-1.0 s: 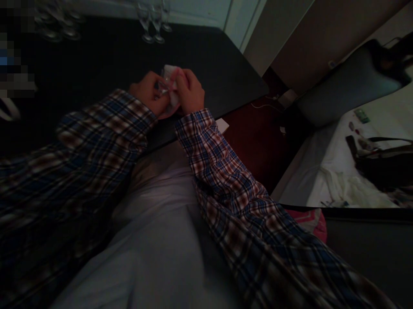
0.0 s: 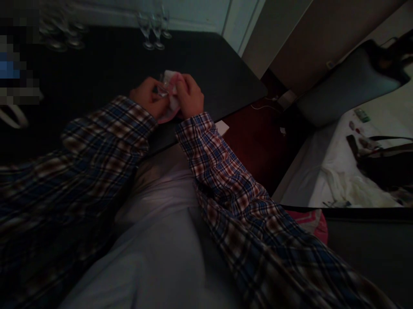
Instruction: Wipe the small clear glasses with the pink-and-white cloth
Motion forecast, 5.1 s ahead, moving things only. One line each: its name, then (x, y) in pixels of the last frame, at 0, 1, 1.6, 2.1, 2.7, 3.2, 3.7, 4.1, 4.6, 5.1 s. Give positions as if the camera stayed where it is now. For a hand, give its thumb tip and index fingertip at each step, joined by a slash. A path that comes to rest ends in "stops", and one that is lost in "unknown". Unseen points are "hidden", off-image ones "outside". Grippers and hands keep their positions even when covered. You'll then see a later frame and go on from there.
small clear stemmed glass: (165, 90) (164, 90) (161, 94) (164, 100) (166, 102) (164, 100) (166, 101) stops
left hand: (168, 103)/(165, 92) (167, 103)/(162, 92) (162, 97)/(162, 97) (163, 105)/(165, 104) stops

